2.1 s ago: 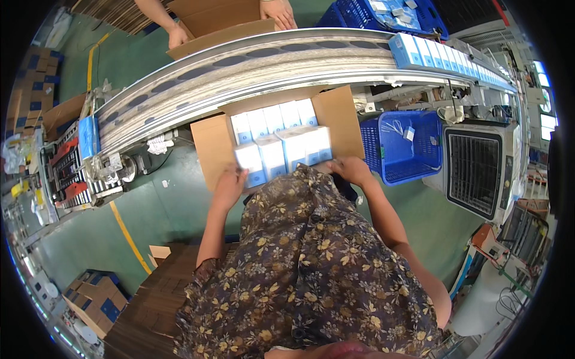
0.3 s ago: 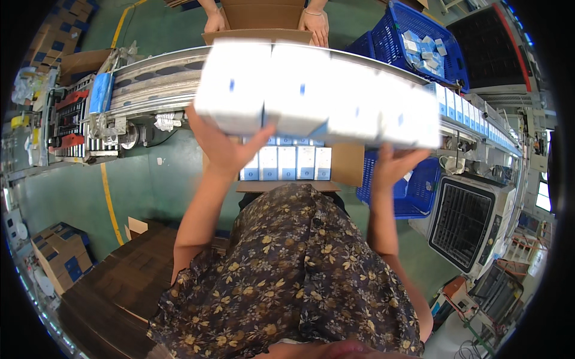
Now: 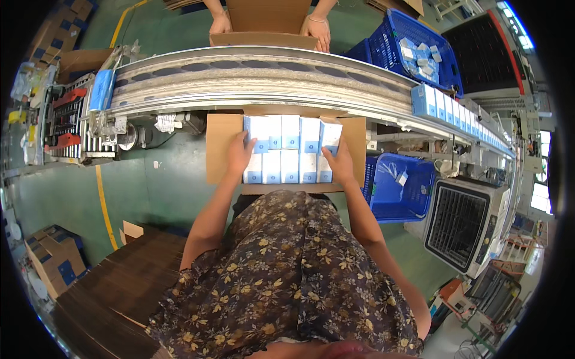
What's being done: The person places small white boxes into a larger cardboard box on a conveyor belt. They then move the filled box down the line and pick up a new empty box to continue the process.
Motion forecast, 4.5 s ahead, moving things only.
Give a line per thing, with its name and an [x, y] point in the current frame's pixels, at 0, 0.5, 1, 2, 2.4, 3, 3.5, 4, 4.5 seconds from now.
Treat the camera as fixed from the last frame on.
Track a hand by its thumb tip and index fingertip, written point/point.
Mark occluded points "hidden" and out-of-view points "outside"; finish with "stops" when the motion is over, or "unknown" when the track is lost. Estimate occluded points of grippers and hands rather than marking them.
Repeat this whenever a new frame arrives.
brown cardboard box: [287, 151] [288, 150] [279, 143] [206, 167] [118, 204] [78, 124] [67, 110] [57, 114] [57, 114]
left hand: [257, 140]/[246, 131] [229, 143]/[215, 134] [285, 141]/[279, 131] [169, 177]/[177, 184] [91, 220]/[99, 230] [80, 124]/[75, 116] [71, 132]/[71, 127] unknown
right hand: [321, 149]/[342, 135] [330, 149]/[338, 134] [316, 173]/[324, 146] [255, 128]/[249, 133] [144, 159]/[149, 166] [103, 107]/[107, 111] [83, 93]/[92, 89] [109, 130]/[115, 130] [141, 207]/[145, 202]

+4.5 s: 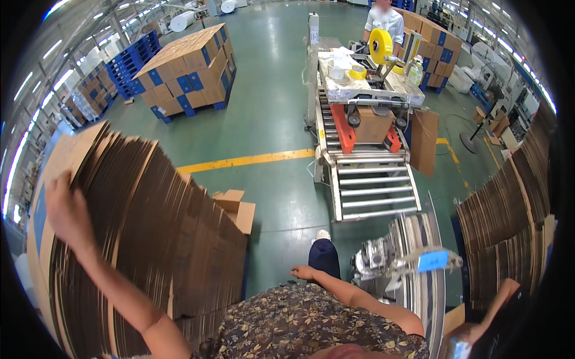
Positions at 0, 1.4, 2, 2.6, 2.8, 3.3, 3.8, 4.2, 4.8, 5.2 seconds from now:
brown cardboard box: [56, 193] outside outside outside outside outside outside outside outside outside
left hand: [65, 190]/[60, 178] outside outside outside outside outside [394, 353]/[404, 334] [409, 352]/[423, 327] outside outside
right hand: [286, 274]/[288, 271] outside unknown

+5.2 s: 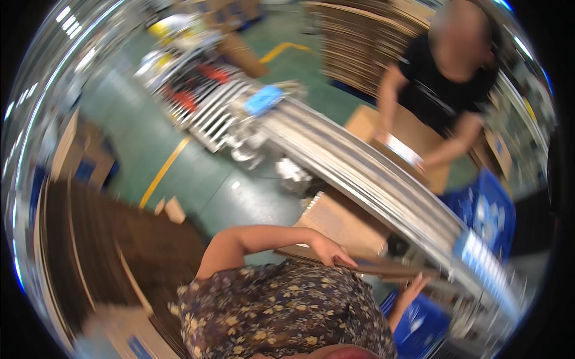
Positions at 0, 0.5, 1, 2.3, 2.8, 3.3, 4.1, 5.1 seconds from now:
brown cardboard box: [355, 264] [369, 251] [360, 243] [329, 226] [359, 240] [352, 242] [360, 242] [362, 244]
left hand: [333, 272]/[358, 266] [352, 202]/[367, 189] [372, 247]/[389, 240] [276, 188]/[282, 197] [338, 221]/[339, 201] [322, 206]/[320, 200] [326, 226]/[333, 209] [330, 226]/[325, 217]
right hand: [416, 278]/[427, 275] [411, 282]/[427, 262] [367, 302]/[364, 295] [359, 260]/[353, 257] [317, 244]/[319, 240] [382, 279]/[395, 273] [377, 279]/[395, 272] [379, 283]/[396, 274]

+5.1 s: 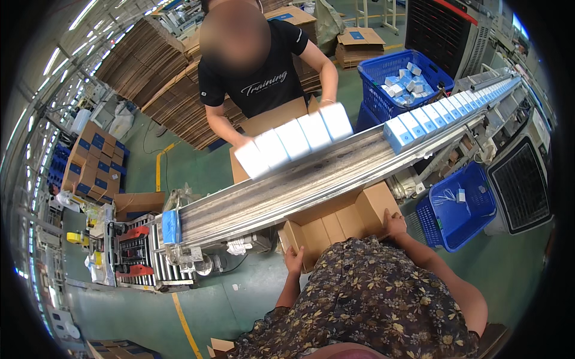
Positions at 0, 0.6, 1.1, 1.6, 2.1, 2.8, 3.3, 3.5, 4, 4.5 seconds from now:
row of small white-and-blue boxes: [418, 124] [418, 124] [418, 124] [379, 130] [337, 148] [332, 241] [343, 240] [345, 237] [342, 241] [342, 241]
row of small white-and-blue boxes: hidden hidden hidden [378, 138] [378, 138] [378, 138] [378, 138] [378, 138] [336, 158] [315, 220]
left hand: [302, 247]/[293, 245] [298, 250]/[294, 248] [296, 252]/[290, 249] [326, 196]/[323, 189] [323, 169]/[302, 173] [318, 264]/[306, 252] [328, 257]/[327, 250] [332, 240]/[332, 238] [317, 174]/[296, 179] [307, 250]/[265, 234]
right hand: [383, 230]/[386, 209] [381, 230]/[385, 210] [379, 230]/[384, 212] [397, 137]/[408, 129] [364, 147]/[379, 133] [374, 248]/[379, 237] [381, 223]/[378, 217] [411, 160]/[412, 152] [360, 146]/[371, 135] [378, 212]/[401, 191]

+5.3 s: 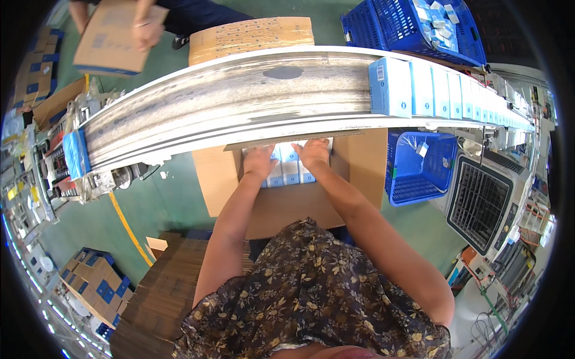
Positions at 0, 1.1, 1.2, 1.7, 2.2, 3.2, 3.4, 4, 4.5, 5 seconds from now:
row of small white-and-blue boxes: [287, 153] [288, 140] [288, 140] [288, 140] [288, 140] [288, 140] hidden hidden hidden hidden
row of small white-and-blue boxes: [418, 90] [319, 65] [314, 67] [296, 179] [286, 165] [293, 179] stops
row of small white-and-blue boxes: hidden [456, 101] [456, 101] [456, 101] [456, 101] [328, 176] [296, 192] [287, 145] stops
row of small white-and-blue boxes: hidden hidden hidden hidden [450, 106] [450, 106] [450, 106] [450, 106] [430, 91] [336, 79]
left hand: [276, 163]/[273, 144] [286, 88]/[244, 81] [278, 90]/[236, 83] [260, 210]/[241, 192] [260, 190]/[248, 187] [242, 206]/[142, 174] [257, 222]/[219, 200] [285, 183]/[277, 152] [306, 167]/[304, 158] [294, 87]/[249, 81]
right hand: [293, 144]/[315, 139] [378, 80]/[397, 62] [377, 81]/[397, 62] [350, 197]/[363, 180] [430, 140]/[436, 132] [434, 194]/[471, 165] [345, 197]/[377, 176] [299, 140]/[322, 133] [443, 110]/[448, 100] [380, 79]/[398, 63]

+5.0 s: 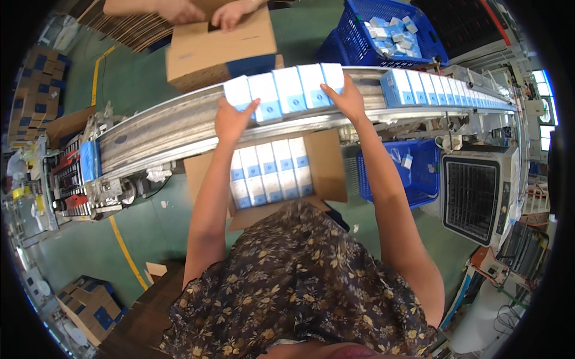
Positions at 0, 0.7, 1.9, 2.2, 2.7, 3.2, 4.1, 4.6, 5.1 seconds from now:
brown cardboard box: [268, 176] [268, 176] [268, 176] [268, 176] [268, 176] [270, 173] [247, 176] [218, 186] [137, 252]
row of small white-and-blue boxes: [286, 92] [272, 190] [271, 193] [271, 193] [271, 193] [271, 193] hidden hidden hidden
row of small white-and-blue boxes: [411, 88] [411, 88] [291, 93] [256, 154] [262, 159] [260, 164] hidden hidden hidden
left hand: [259, 103]/[229, 103] [246, 207]/[238, 207] [261, 102]/[230, 98] [232, 174]/[187, 154] [233, 168]/[229, 169] [218, 196]/[202, 179] [221, 181]/[203, 180] [172, 208]/[181, 212] [119, 279]/[130, 284]
right hand: [324, 88]/[341, 74] [326, 195]/[335, 182] [333, 83]/[351, 73] [348, 154]/[382, 138] [287, 159]/[311, 138] [339, 170]/[346, 151] [285, 179]/[289, 154] [251, 151]/[246, 157] [125, 215]/[134, 219]

